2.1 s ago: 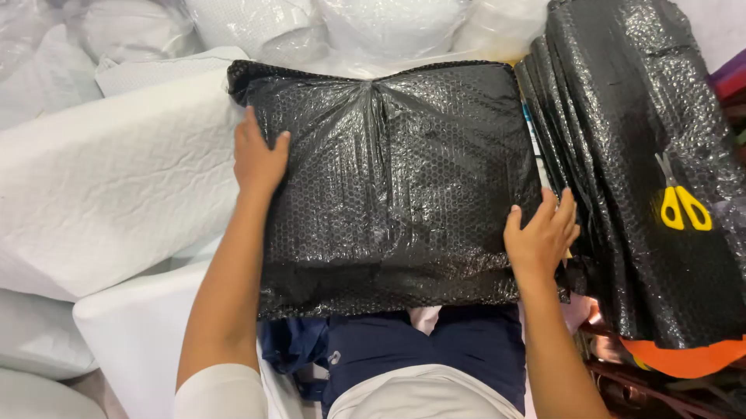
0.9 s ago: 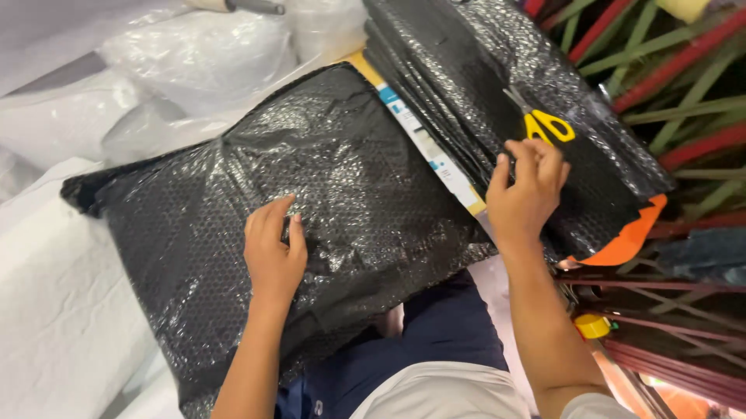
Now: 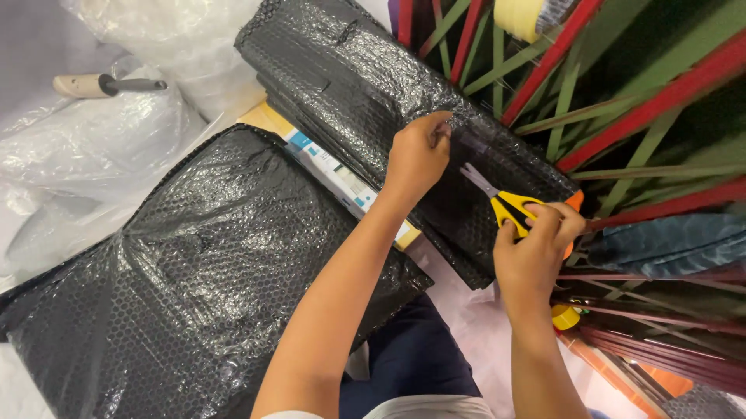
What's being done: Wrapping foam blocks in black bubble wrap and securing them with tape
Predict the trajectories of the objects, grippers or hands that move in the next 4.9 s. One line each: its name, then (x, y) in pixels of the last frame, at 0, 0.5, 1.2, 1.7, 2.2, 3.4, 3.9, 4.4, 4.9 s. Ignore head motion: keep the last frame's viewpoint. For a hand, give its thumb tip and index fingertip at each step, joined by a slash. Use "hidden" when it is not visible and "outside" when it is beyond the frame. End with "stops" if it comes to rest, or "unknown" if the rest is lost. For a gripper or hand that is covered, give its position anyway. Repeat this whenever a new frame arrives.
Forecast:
yellow-handled scissors: (505, 203) (531, 190) (489, 191) (494, 251) (465, 267) (429, 250) (418, 250) (462, 149) (392, 215)
roll of clear tape: (530, 14) (534, 7) hidden hidden (494, 53) (502, 33) (502, 23) hidden hidden
small piece of clear tape: hidden hidden hidden hidden hidden hidden (370, 248) (264, 329) (247, 390)
left hand: (445, 137)/(451, 117) (476, 135)/(473, 130) (431, 243)/(427, 224) (423, 238)/(423, 236) (383, 231)/(386, 232) (385, 232)/(389, 230) (366, 247)/(367, 246) (257, 325)/(258, 323) (234, 388)/(219, 376)
right hand: (512, 222)/(530, 209) (523, 212)/(552, 200) (456, 205)/(506, 194) (450, 245)/(490, 226) (475, 290)/(476, 266) (447, 261)/(450, 258) (435, 274)/(450, 247) (477, 155)/(492, 135) (264, 365)/(261, 377)

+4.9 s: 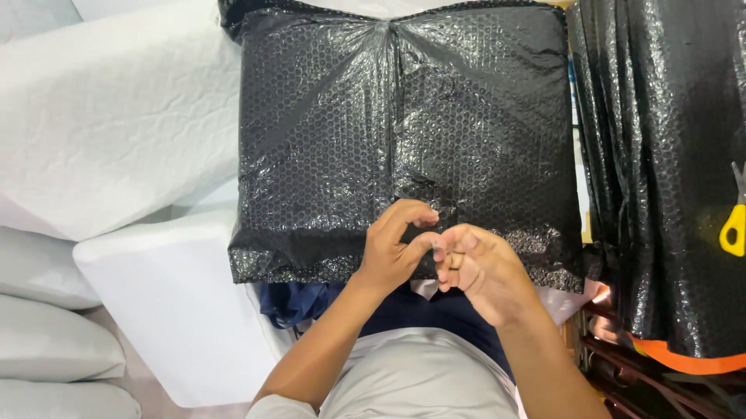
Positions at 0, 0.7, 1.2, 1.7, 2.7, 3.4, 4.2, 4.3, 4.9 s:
small piece of clear tape: (438, 244) (408, 222) (411, 224) (423, 220) (374, 158) (394, 109) (401, 111) (403, 112) (402, 117)
left hand: (445, 236)/(435, 216) (401, 214)/(398, 207) (408, 216)/(407, 207) (377, 211)/(397, 193) (374, 161)/(366, 153) (394, 102)/(393, 97) (404, 108)/(398, 101) (406, 109)/(399, 104) (402, 118)/(391, 109)
right hand: (466, 238)/(437, 242) (415, 241)/(431, 223) (416, 228)/(425, 225) (437, 230)/(434, 234) (413, 154)/(433, 121) (377, 171)/(393, 126) (394, 165)/(394, 146) stops

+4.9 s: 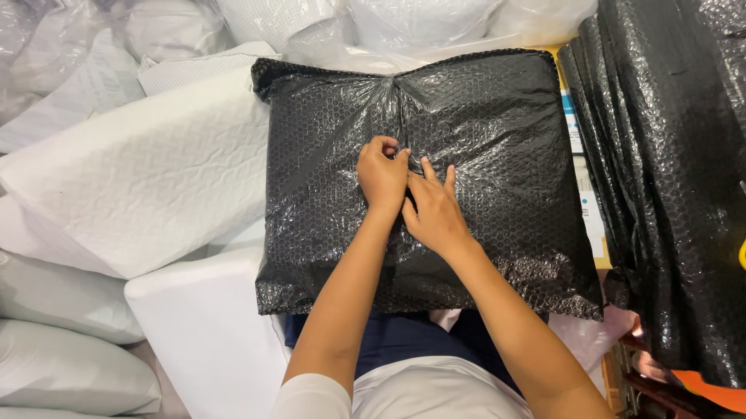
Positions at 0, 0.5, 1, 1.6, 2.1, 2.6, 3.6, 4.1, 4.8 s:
black bubble-wrapped foam block: (420, 189) (420, 189) (420, 189) (420, 189) (414, 187) (420, 191) (422, 185) (411, 180) (390, 179)
yellow-handled scissors: (742, 251) (742, 251) (742, 251) (742, 251) (742, 251) (742, 251) (742, 251) (742, 251) outside
left hand: (407, 156)/(396, 150) (404, 152)/(383, 144) (388, 144)/(382, 144) (389, 166)/(385, 152) (318, 244)/(297, 220) (400, 310)/(396, 280) (400, 295)/(405, 284) (406, 281)/(404, 272) (627, 257)/(644, 247)
right hand: (404, 201)/(400, 180) (402, 202)/(404, 191) (403, 206)/(404, 192) (398, 199)/(403, 168) (456, 209)/(452, 197) (439, 307)/(443, 279) (453, 287)/(449, 282) (477, 290)/(473, 280) outside

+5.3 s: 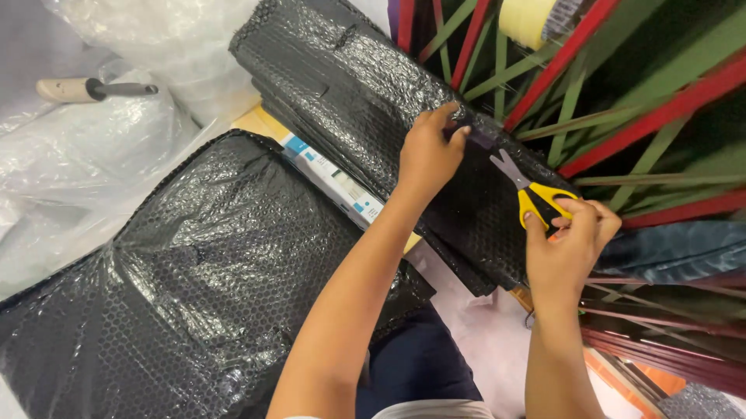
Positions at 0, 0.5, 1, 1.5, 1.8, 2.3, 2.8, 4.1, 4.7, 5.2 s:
yellow-handled scissors: (532, 192) (531, 195) (491, 207) (483, 239) (462, 266) (440, 258) (434, 250) (421, 265) (466, 173) hidden
roll of clear tape: (539, 19) (537, 45) (531, 46) (525, 47) (521, 47) (516, 43) (519, 35) (528, 26) hidden hidden
small piece of clear tape: hidden hidden hidden hidden hidden hidden hidden (369, 284) (275, 374) outside
left hand: (466, 131)/(457, 109) (464, 181)/(466, 181) (436, 245)/(433, 229) (413, 234)/(414, 235) (390, 230)/(388, 232) (380, 230)/(379, 237) (380, 232)/(379, 235) (364, 282)/(365, 285) (270, 373)/(267, 373) outside
right hand: (531, 212)/(561, 203) (497, 209)/(552, 192) (463, 225)/(512, 209) (447, 252)/(478, 226) (471, 289)/(476, 267) (465, 276)/(471, 265) (456, 262)/(465, 262) (447, 281)/(455, 250) (476, 177)/(482, 169) outside

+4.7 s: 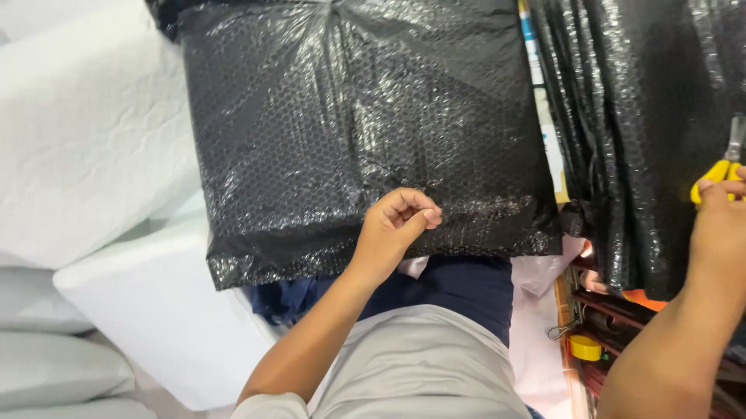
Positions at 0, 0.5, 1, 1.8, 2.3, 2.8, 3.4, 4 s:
black bubble-wrapped foam block: (367, 128) (367, 128) (367, 128) (370, 142) (366, 135) (364, 132) (356, 117) (355, 115)
yellow-handled scissors: (726, 169) hidden hidden hidden (705, 189) stops
small piece of clear tape: (438, 215) (402, 266) (395, 273) (423, 263) (397, 261) (401, 251) (401, 221) (397, 215)
left hand: (433, 211)/(432, 210) (401, 269)/(400, 263) (392, 272)/(393, 266) (367, 262)/(372, 254) (371, 275)/(370, 272) (382, 271)/(379, 249) (368, 238)/(372, 231) (373, 228)/(375, 222)
right hand: (709, 181)/(723, 177) (400, 274)/(397, 272) (396, 275)/(401, 285) (422, 284)/(433, 271) (403, 276)/(400, 265) (413, 260)/(406, 259) (407, 236)/(408, 228) (405, 229)/(408, 218)

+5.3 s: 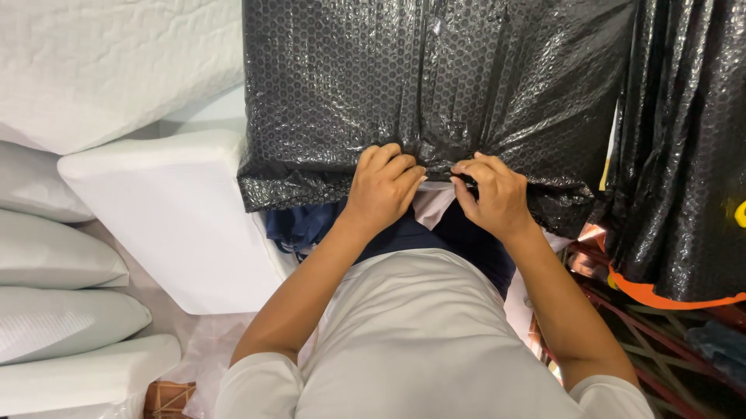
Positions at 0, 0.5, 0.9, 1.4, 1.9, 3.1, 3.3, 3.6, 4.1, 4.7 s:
black bubble-wrapped foam block: (429, 64) (429, 63) (426, 63) (423, 66) (414, 72) (399, 66) stops
small piece of clear tape: (445, 170) (440, 168) (434, 165) (436, 169) (428, 177) (417, 162) (416, 160) (420, 158) stops
left hand: (424, 172)/(421, 172) (425, 175)/(427, 165) (419, 166)/(420, 165) (416, 165)/(417, 161) (414, 164)/(414, 164) (408, 162)/(412, 163) (408, 162)/(411, 163) (410, 163)/(409, 157) (414, 165)/(409, 154) (414, 165)/(411, 150)
right hand: (452, 176)/(461, 169) (445, 177)/(455, 171) (446, 167)/(458, 157) (446, 168)/(462, 143) (439, 175)/(441, 172) (422, 161)/(429, 161) (421, 161)/(424, 157) (432, 161)/(429, 142) (429, 163)/(436, 133) (425, 157)/(436, 132)

